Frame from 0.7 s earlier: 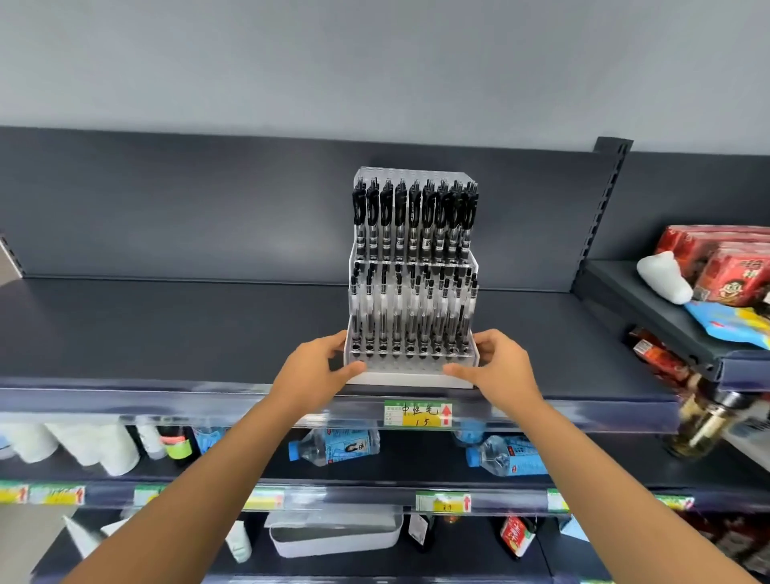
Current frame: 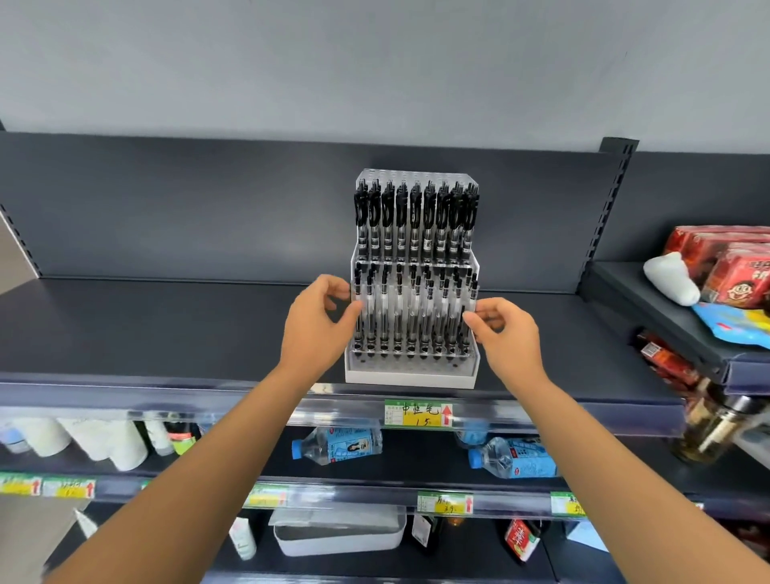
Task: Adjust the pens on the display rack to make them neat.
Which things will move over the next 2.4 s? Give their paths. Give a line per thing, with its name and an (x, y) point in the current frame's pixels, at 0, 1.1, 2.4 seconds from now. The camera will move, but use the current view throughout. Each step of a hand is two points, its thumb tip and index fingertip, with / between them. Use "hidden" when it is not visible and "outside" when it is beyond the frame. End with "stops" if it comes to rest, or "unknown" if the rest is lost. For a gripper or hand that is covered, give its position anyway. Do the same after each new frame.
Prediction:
left hand: (360, 299)/(352, 293) (401, 250)/(401, 259) (413, 279)/(404, 277)
right hand: (467, 311)/(471, 308) (408, 262)/(415, 274) (416, 266)/(408, 269)

